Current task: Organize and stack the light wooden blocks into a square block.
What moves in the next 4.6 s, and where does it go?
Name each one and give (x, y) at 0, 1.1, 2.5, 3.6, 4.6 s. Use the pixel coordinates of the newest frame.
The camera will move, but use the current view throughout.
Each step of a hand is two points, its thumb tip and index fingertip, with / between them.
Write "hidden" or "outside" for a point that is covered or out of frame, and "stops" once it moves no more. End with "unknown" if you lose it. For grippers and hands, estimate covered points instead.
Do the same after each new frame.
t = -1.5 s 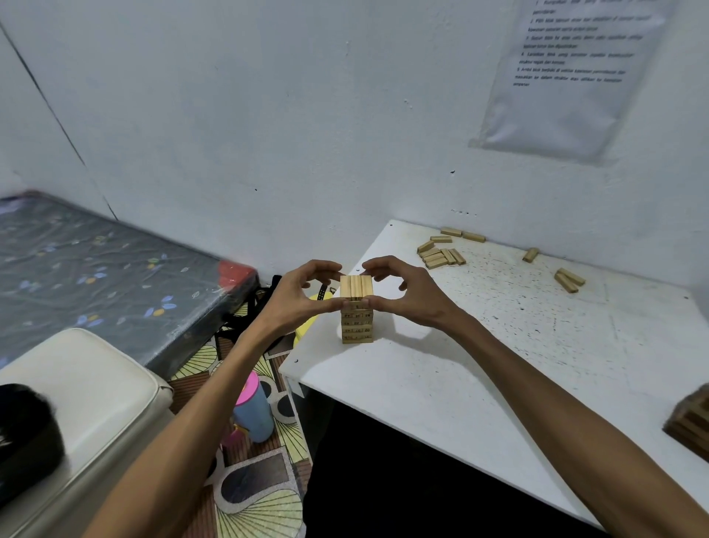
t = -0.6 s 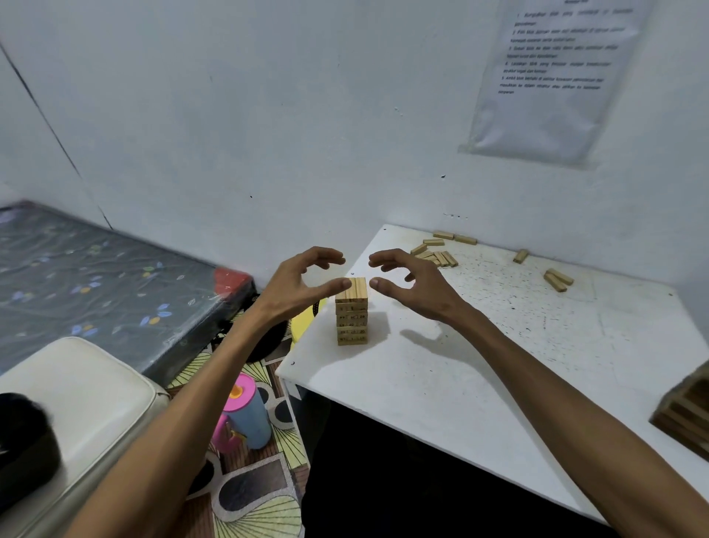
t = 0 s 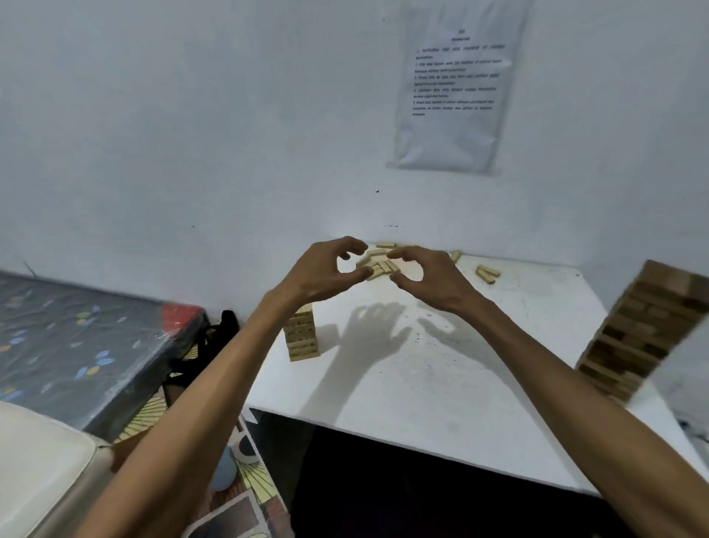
light wooden block: (455, 256) (459, 252) (421, 340) (427, 353) (427, 354)
pair of light wooden blocks: (487, 273) (487, 271) (439, 365) (427, 365) (426, 366)
left hand: (371, 269)/(365, 249) (461, 263)/(457, 255) (409, 345)/(414, 344) (421, 375)/(424, 350) (421, 378)/(419, 359)
right hand: (394, 275)/(389, 257) (485, 279)/(494, 269) (436, 377)/(439, 353) (433, 375)/(428, 350) (440, 380)/(432, 356)

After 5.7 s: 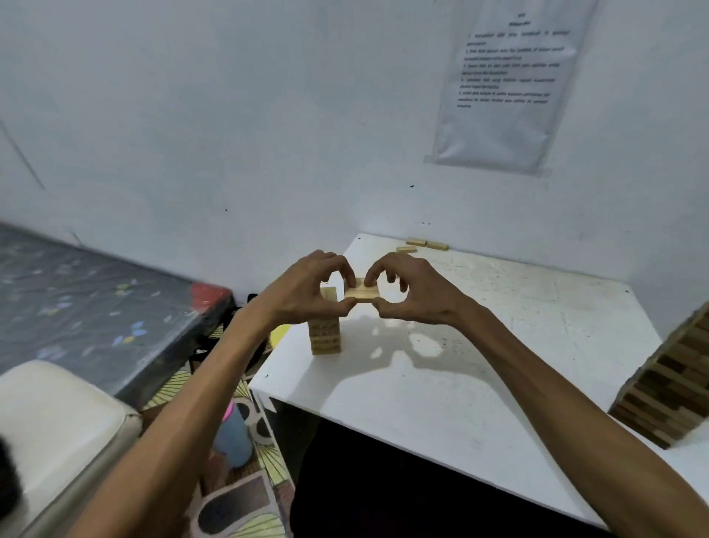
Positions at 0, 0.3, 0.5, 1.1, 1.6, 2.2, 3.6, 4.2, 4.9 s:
light wooden block: (361, 283) (325, 279) (317, 283) stops
pair of light wooden blocks: (361, 293) (325, 288) (317, 292) stops
light wooden block: hidden hidden hidden hidden hidden hidden (401, 267) (396, 271) (414, 335)
pair of light wooden blocks: (414, 263) (414, 263) (414, 263) (414, 263) (414, 263) (414, 263) (414, 262) (417, 268) (427, 359)
left hand: (354, 303)/(350, 286) (317, 298)/(315, 282) (309, 302)/(308, 286) (307, 305)/(306, 289) (308, 306)/(307, 291) (312, 271)/(313, 256) (398, 268)/(398, 259) (389, 274)/(391, 278) (405, 340)/(406, 342)
right hand: (376, 304)/(372, 283) (337, 299)/(332, 278) (329, 303)/(323, 282) (330, 304)/(322, 286) (328, 306)/(322, 287) (338, 280)/(334, 266) (417, 270)/(422, 261) (419, 273)/(421, 267) (435, 371)/(428, 344)

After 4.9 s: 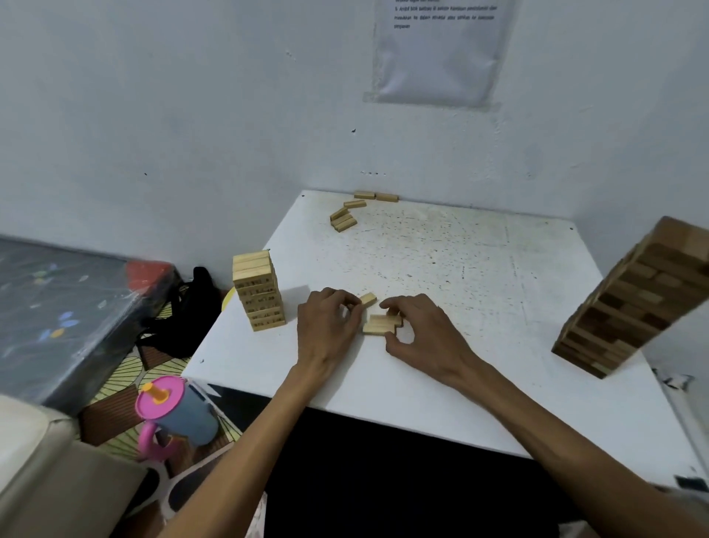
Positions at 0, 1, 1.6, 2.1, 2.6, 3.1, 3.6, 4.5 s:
light wooden block: (367, 301) (368, 320) (369, 326) (371, 331) (356, 288) (297, 251) (238, 256) (236, 261)
pair of light wooden blocks: (382, 324) (384, 324) (384, 326) (387, 331) (373, 287) (315, 249) (256, 253) (254, 257)
left hand: (359, 307)/(360, 308) (370, 334)/(379, 300) (374, 341)/(373, 309) (381, 342)/(377, 321) (363, 298)/(363, 280) (305, 263)/(306, 245) (246, 266)/(247, 246) (241, 272)/(238, 238)
right hand: (391, 336)/(383, 309) (385, 346)/(390, 307) (384, 343)/(384, 315) (388, 343)/(385, 319) (375, 298)/(373, 273) (317, 261)/(314, 238) (258, 262)/(254, 242) (255, 274)/(246, 238)

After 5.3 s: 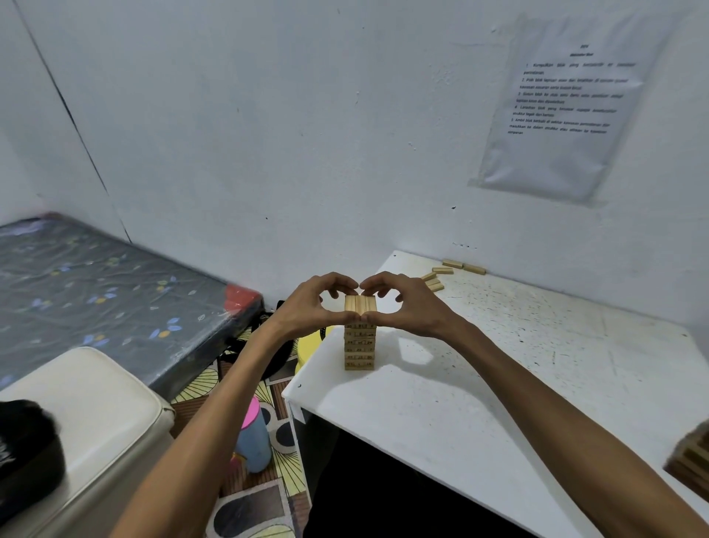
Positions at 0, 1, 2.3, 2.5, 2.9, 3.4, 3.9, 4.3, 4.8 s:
pair of light wooden blocks: hidden hidden (442, 284) (440, 285) (444, 287) (450, 302) (455, 358) (458, 395) (457, 393)
light wooden block: (475, 268) (475, 268) (475, 268) (475, 266) (473, 271) (480, 295) (489, 365) (478, 416) (470, 404)
left hand: (358, 313)/(357, 286) (375, 278)/(379, 269) (437, 295)/(436, 285) (435, 292)/(435, 276) (437, 290)/(441, 288) (449, 312)/(451, 305) (455, 365)/(454, 356) (458, 400)/(454, 388) (468, 410)/(452, 381)
right hand: (365, 317)/(363, 288) (395, 298)/(393, 284) (474, 293)/(477, 277) (474, 284)/(477, 269) (477, 279)/(477, 270) (488, 302)/(483, 295) (498, 377)/(491, 366) (484, 427)/(477, 408) (474, 410)/(475, 385)

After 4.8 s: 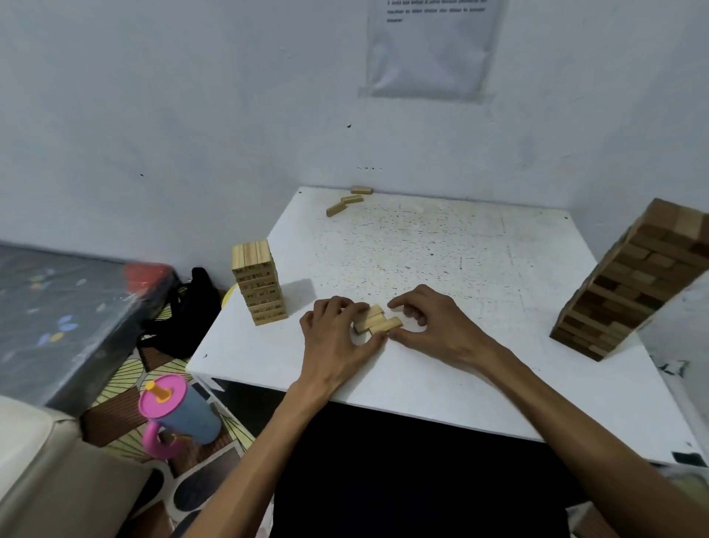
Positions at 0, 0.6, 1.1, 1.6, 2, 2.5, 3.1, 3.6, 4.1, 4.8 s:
pair of light wooden blocks: (371, 318) (381, 317) (380, 316) (380, 316) (376, 294) (331, 246) (256, 241) (244, 242) stops
light wooden block: (385, 326) (385, 327) (384, 326) (382, 324) (379, 303) (332, 257) (255, 249) (243, 250) stops
left hand: (386, 332)/(368, 308) (380, 334)/(374, 308) (377, 334)/(375, 306) (377, 335)/(374, 315) (370, 316)/(370, 294) (324, 270)/(323, 248) (247, 263)/(246, 241) (235, 260)/(235, 240) (238, 264)/(239, 244) (239, 265)/(239, 247)
right hand: (390, 331)/(390, 306) (390, 334)/(383, 305) (388, 333)/(381, 307) (390, 330)/(382, 304) (393, 312)/(387, 290) (349, 262)/(345, 241) (273, 256)/(268, 235) (259, 254)/(252, 234) (262, 257)/(257, 238) (265, 260)/(258, 240)

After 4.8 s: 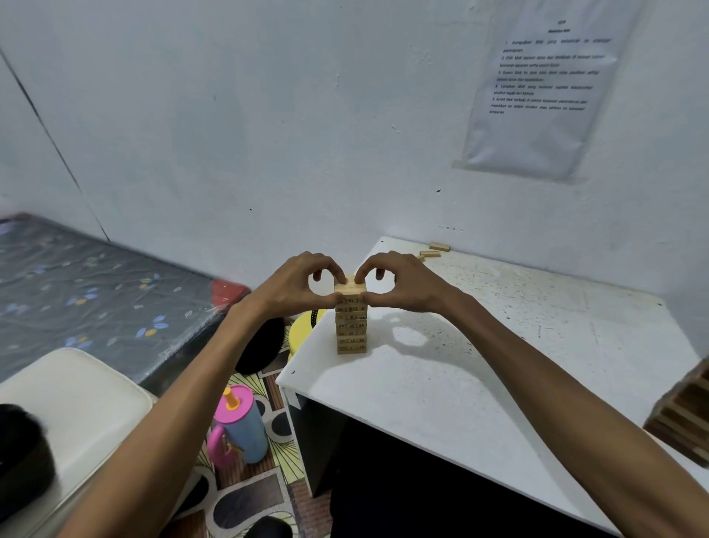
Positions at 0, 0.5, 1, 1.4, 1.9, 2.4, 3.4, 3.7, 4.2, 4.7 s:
light wooden block: (430, 254) (430, 254) (430, 254) (430, 254) (430, 254) (430, 254) (430, 254) (430, 254) (429, 254) (444, 271)
light wooden block: (440, 246) (440, 246) (440, 246) (440, 246) (440, 246) (440, 246) (440, 246) (439, 244) (433, 249) (447, 267)
left hand: (343, 298)/(343, 282) (339, 298)/(340, 283) (337, 300)/(338, 283) (338, 300)/(335, 265) (387, 261)/(386, 240) (436, 272)/(432, 253) (419, 257)/(423, 249) (415, 257)/(416, 258) (412, 259)/(412, 259) (417, 274)/(422, 273)
right hand: (363, 297)/(359, 280) (362, 298)/(361, 282) (362, 300)/(361, 270) (359, 296)/(360, 262) (414, 271)/(411, 249) (467, 274)/(463, 254) (444, 259)/(445, 245) (436, 259)/(444, 253) (430, 257)/(435, 252) (445, 273)/(448, 269)

